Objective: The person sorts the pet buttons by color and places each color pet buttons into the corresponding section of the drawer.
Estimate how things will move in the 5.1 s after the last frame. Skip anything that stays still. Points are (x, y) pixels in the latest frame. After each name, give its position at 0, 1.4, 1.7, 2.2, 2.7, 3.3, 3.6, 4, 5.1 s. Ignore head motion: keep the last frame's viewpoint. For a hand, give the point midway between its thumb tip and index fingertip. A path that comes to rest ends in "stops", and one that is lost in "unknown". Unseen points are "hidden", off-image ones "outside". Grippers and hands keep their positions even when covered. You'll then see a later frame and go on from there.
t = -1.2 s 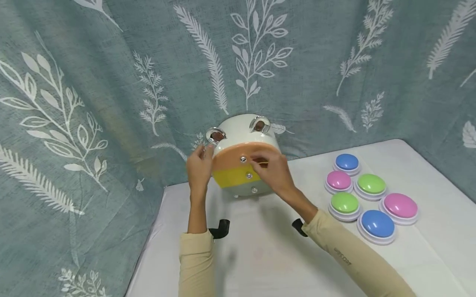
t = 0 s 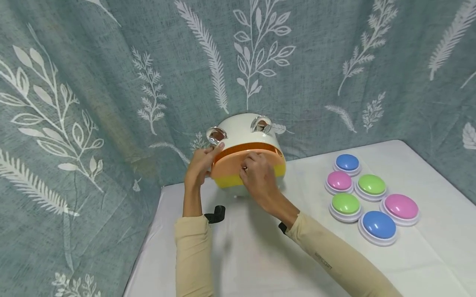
orange drawer: (244, 160) (246, 174) stops
blue pet button: (347, 163) (347, 163) (347, 163) (347, 163) (339, 160) (310, 137) (278, 142) (233, 157) (222, 175)
right hand: (232, 167) (254, 163) (301, 135) (326, 158) (324, 160) (293, 139) (262, 144) (219, 160) (212, 170)

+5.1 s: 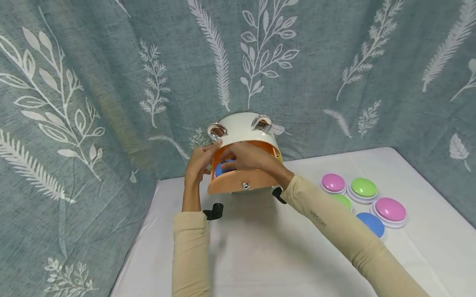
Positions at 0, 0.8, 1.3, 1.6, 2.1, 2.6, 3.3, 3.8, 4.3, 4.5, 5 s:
blue pet button: (371, 224) (371, 224) (368, 226) (365, 225) (370, 224) (334, 178) (261, 155) (256, 162) (259, 164) (261, 164) (262, 159)
right hand: (212, 166) (312, 161) (345, 221) (345, 222) (351, 221) (313, 175) (245, 155) (243, 161) (246, 164) (248, 158) (235, 185)

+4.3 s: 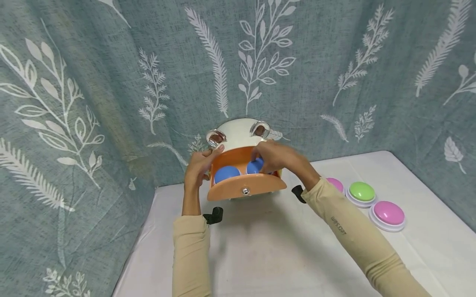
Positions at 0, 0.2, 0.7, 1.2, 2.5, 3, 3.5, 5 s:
orange drawer: (245, 177) (245, 177) (245, 179) (242, 168) (243, 156) stops
yellow drawer: (279, 166) (279, 166) (279, 166) (279, 166) (243, 176) (245, 177) (246, 185) (246, 193)
right hand: (244, 168) (246, 162) (234, 189) (235, 178) (233, 178) (238, 184) (240, 200) (308, 179)

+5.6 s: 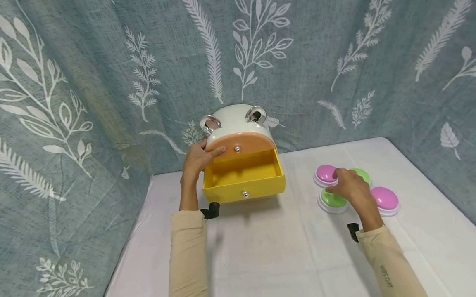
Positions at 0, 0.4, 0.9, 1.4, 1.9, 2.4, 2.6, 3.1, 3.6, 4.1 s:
green pet button: (332, 200) (329, 197) (329, 194) (320, 175) (277, 159) (226, 169) (221, 171) (218, 178) (221, 181) (224, 180)
right hand: (317, 185) (313, 196) (312, 193) (303, 172) (262, 158) (210, 171) (207, 171) (210, 178) (210, 176) (226, 159)

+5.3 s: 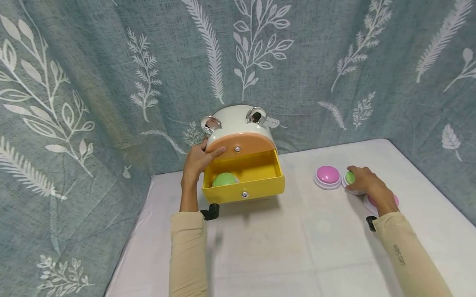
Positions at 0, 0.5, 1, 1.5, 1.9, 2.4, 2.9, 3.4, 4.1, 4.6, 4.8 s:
green pet button: (353, 178) (352, 173) (330, 160) (267, 159) (250, 170) (252, 175) stops
right hand: (337, 178) (337, 173) (312, 160) (255, 161) (240, 170) (246, 174) (243, 177) (239, 172) (233, 192) (233, 189) (233, 184)

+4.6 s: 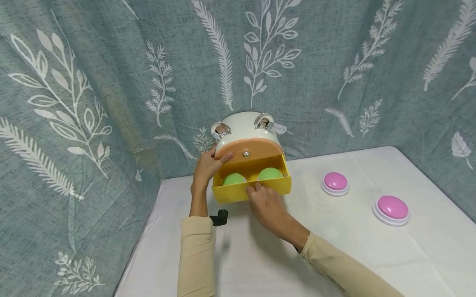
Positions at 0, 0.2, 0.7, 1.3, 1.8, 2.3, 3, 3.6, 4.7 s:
yellow drawer: (251, 180) (251, 176) (246, 169) stops
gray-green drawer: hidden hidden (244, 185) (244, 185) (244, 185) (247, 185) (253, 191) (255, 195) (256, 197)
right hand: (242, 193) (243, 188) (240, 171) (241, 172) (242, 185) (244, 185) (248, 203) (249, 210) (314, 180)

